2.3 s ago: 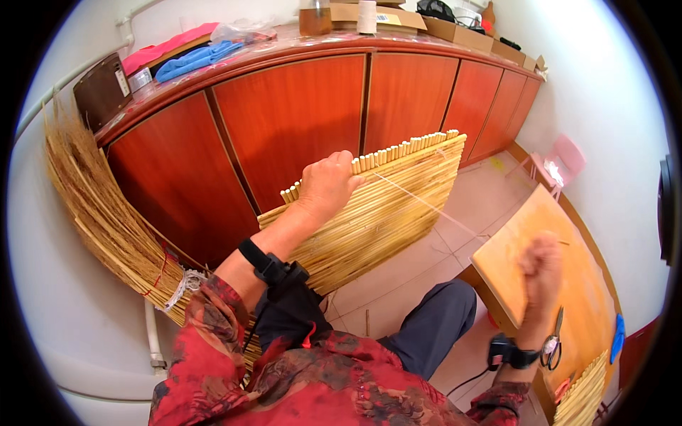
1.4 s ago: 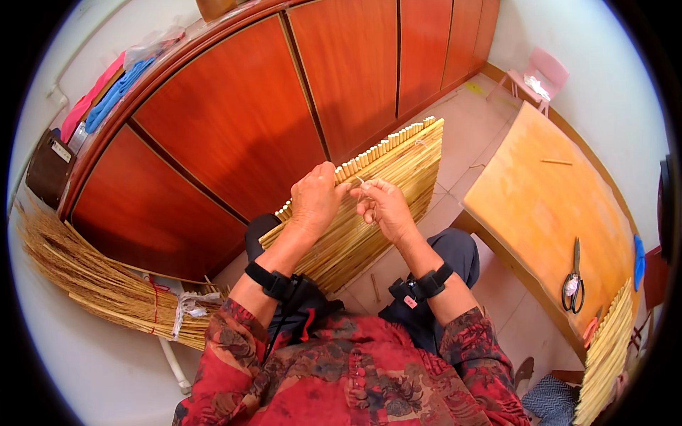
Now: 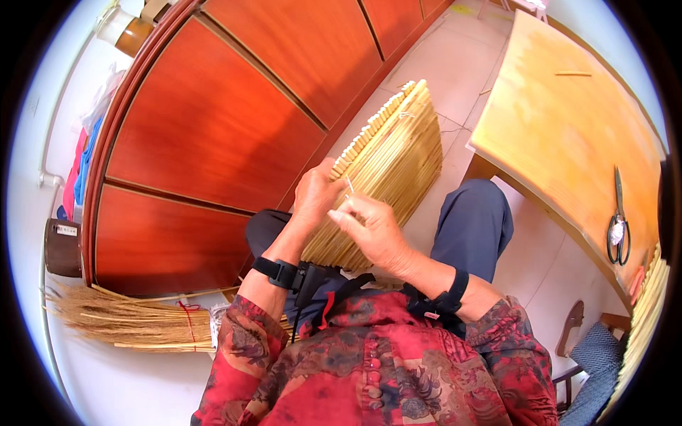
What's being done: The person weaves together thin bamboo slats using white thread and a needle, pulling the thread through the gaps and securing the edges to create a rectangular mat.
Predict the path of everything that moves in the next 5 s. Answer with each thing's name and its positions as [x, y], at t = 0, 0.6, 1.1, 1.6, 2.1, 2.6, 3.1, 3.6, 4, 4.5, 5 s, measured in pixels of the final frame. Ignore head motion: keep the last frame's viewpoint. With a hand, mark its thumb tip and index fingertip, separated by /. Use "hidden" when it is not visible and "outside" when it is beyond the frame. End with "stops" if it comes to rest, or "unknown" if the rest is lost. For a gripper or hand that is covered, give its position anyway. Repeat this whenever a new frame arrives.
woven bamboo slat mat: [382, 179] [383, 175] [376, 187] [380, 187] [381, 183] [382, 183] [384, 182] [387, 188] [391, 191] [395, 191] [403, 191]
needle with white thread: [345, 198] [347, 207] [482, 198] [423, 216] [382, 198] [382, 199] [373, 192] [379, 196] [386, 201] [393, 201] [399, 202]
left hand: [341, 184]/[337, 174] [345, 184]/[336, 173] [344, 198]/[342, 164] [351, 203]/[349, 173] [352, 205]/[351, 177] [353, 203]/[347, 177] [355, 206]/[350, 179] [362, 212]/[359, 185] [369, 215]/[367, 188] [377, 216]/[375, 192] [385, 217]/[383, 194]
right hand: [333, 218]/[342, 221] [329, 230]/[338, 232] [486, 203]/[483, 200] [425, 234]/[415, 226] [394, 209]/[388, 204] [392, 208]/[393, 202] [383, 198]/[377, 189] [388, 204]/[382, 195] [392, 205]/[390, 199] [396, 202]/[397, 200] [405, 206]/[409, 202]

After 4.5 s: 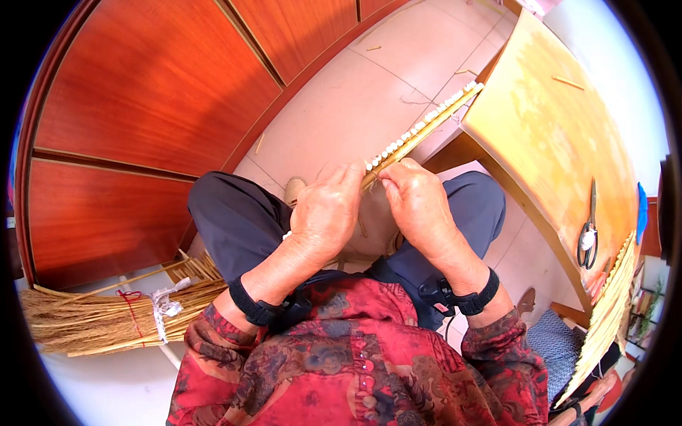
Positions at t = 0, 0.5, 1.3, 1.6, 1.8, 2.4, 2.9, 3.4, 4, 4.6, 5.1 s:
woven bamboo slat mat: [382, 166] [391, 167] [397, 159] [397, 159] [397, 158] [396, 156] [397, 155] [398, 153] [390, 151] [395, 155] [396, 152]
needle with white thread: [378, 178] [386, 180] [391, 172] [390, 172] [388, 172] [386, 170] [385, 170] [389, 171] [381, 168] [391, 173] [392, 165]
left hand: [355, 193]/[358, 165] [365, 195]/[367, 168] [370, 189]/[374, 164] [368, 188]/[372, 159] [367, 186]/[371, 154] [365, 185]/[369, 151] unknown
right hand: [383, 180]/[383, 177] [393, 185]/[397, 181] [397, 179]/[397, 174] [396, 179]/[394, 171] [399, 182]/[395, 170] [393, 179]/[392, 172] [391, 178]/[391, 172] [392, 178]/[395, 170] [385, 169]/[391, 167] [395, 186]/[399, 179] [402, 173]/[399, 168]

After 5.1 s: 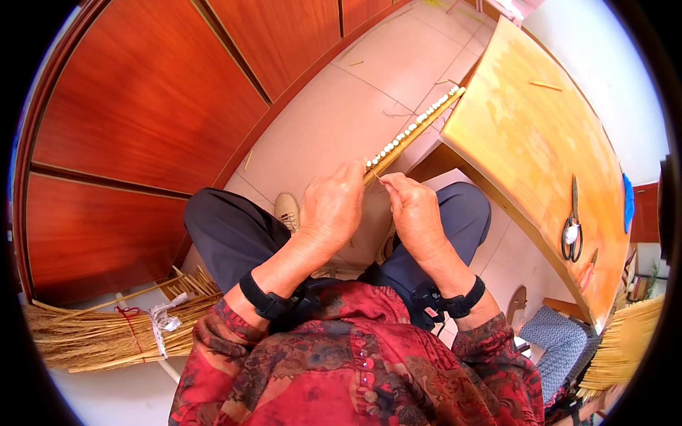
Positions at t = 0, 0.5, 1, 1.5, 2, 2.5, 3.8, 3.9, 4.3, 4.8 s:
woven bamboo slat mat: [382, 165] [379, 166] [377, 161] [376, 161] [371, 155] [370, 153] [376, 157] [376, 156] [384, 155] [383, 155]
needle with white thread: [378, 178] [374, 179] [370, 178] [404, 175] [368, 165] [359, 159] [375, 163] [373, 162] [379, 164] [381, 167]
left hand: [356, 191]/[357, 163] [354, 192]/[355, 163] [354, 186]/[351, 165] [350, 179]/[347, 152] [334, 176]/[335, 149] [334, 176]/[336, 147] [350, 181]/[355, 152] [350, 181]/[354, 152] [356, 180]/[359, 154] [359, 178]/[360, 152]
right hand: [387, 185]/[385, 180] [381, 183]/[381, 180] [373, 184]/[374, 179] [405, 196]/[402, 191] [372, 176]/[373, 174] [368, 179]/[361, 166] [376, 175]/[373, 169] [376, 174]/[374, 168] [384, 181]/[384, 172] [387, 176]/[386, 171]

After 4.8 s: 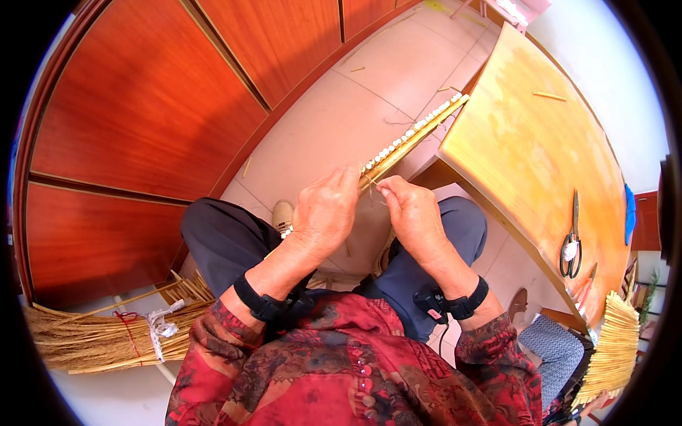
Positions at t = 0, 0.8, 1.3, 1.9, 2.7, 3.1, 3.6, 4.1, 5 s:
woven bamboo slat mat: [379, 170] [382, 165] [385, 160] [317, 177] [295, 242] [279, 230] [272, 221] [267, 219] [275, 229]
needle with white thread: [375, 185] [372, 182] [341, 174] [305, 164] hidden hidden [266, 240] [265, 240] [362, 107]
left hand: [354, 193]/[356, 168] [356, 189]/[360, 169] [358, 187]/[363, 169] [284, 163]/[290, 137] [266, 241]/[280, 232] [248, 247]/[254, 237] [247, 252]/[248, 240] [252, 251]/[253, 243] [251, 249]/[254, 240]
right hand: [383, 191]/[382, 187] [373, 182]/[380, 181] [374, 175]/[382, 173] [407, 155]/[406, 130] [340, 286]/[336, 258] [293, 242]/[291, 241] [269, 236]/[269, 235] [268, 231]/[270, 233] [362, 100]/[365, 93]

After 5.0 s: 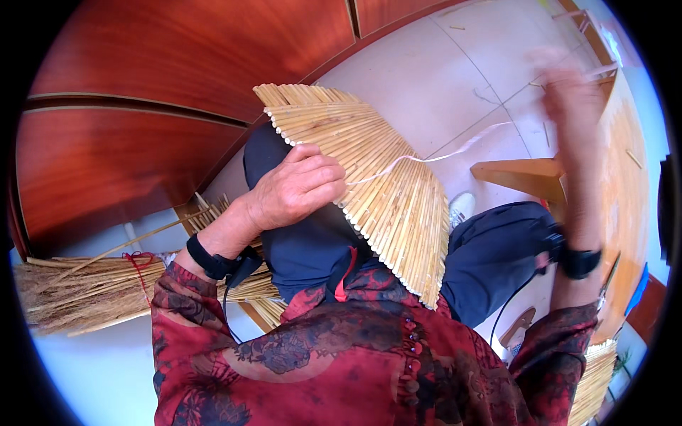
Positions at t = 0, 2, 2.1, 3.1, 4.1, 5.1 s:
woven bamboo slat mat: [373, 181] [376, 158] [376, 158] [380, 154] [406, 156] [443, 156]
needle with white thread: [527, 91] [410, 168] [406, 165] [368, 181] [419, 161] [491, 148]
left hand: [333, 198]/[342, 187] [331, 162]/[340, 158] [331, 162]/[341, 158] [343, 155]/[348, 147] [390, 145]/[396, 127] [460, 129]/[481, 107]
right hand: [535, 86]/[530, 76] [429, 175]/[423, 171] [427, 177]/[420, 172] [395, 184]/[380, 175] [436, 166]/[421, 158] [503, 158]/[495, 150]

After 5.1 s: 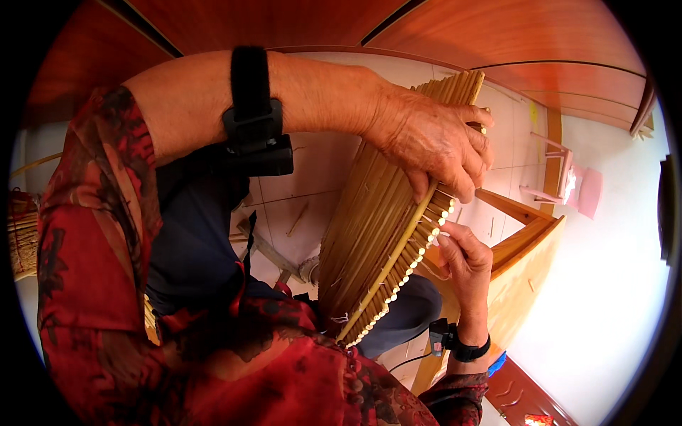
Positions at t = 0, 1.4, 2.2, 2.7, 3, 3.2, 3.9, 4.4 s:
woven bamboo slat mat: [389, 218] [387, 220] [399, 219] [403, 210] [415, 199] [392, 192] stops
needle with white thread: [437, 232] hidden hidden [409, 209] [420, 213] [394, 206] [390, 197] [385, 200]
left hand: [421, 203]/[454, 196] [420, 194]/[472, 200] [431, 202]/[453, 202] [432, 216]/[393, 197] [395, 211]/[416, 174] [353, 184]/[403, 170] [368, 153]/[398, 157] [363, 167]/[383, 167]
right hand: [437, 238]/[434, 229] [437, 224]/[443, 215] [425, 220]/[425, 212] [426, 226]/[427, 218] [428, 233]/[433, 226] [406, 233]/[411, 219] [400, 224]/[400, 208] [396, 221]/[397, 206]

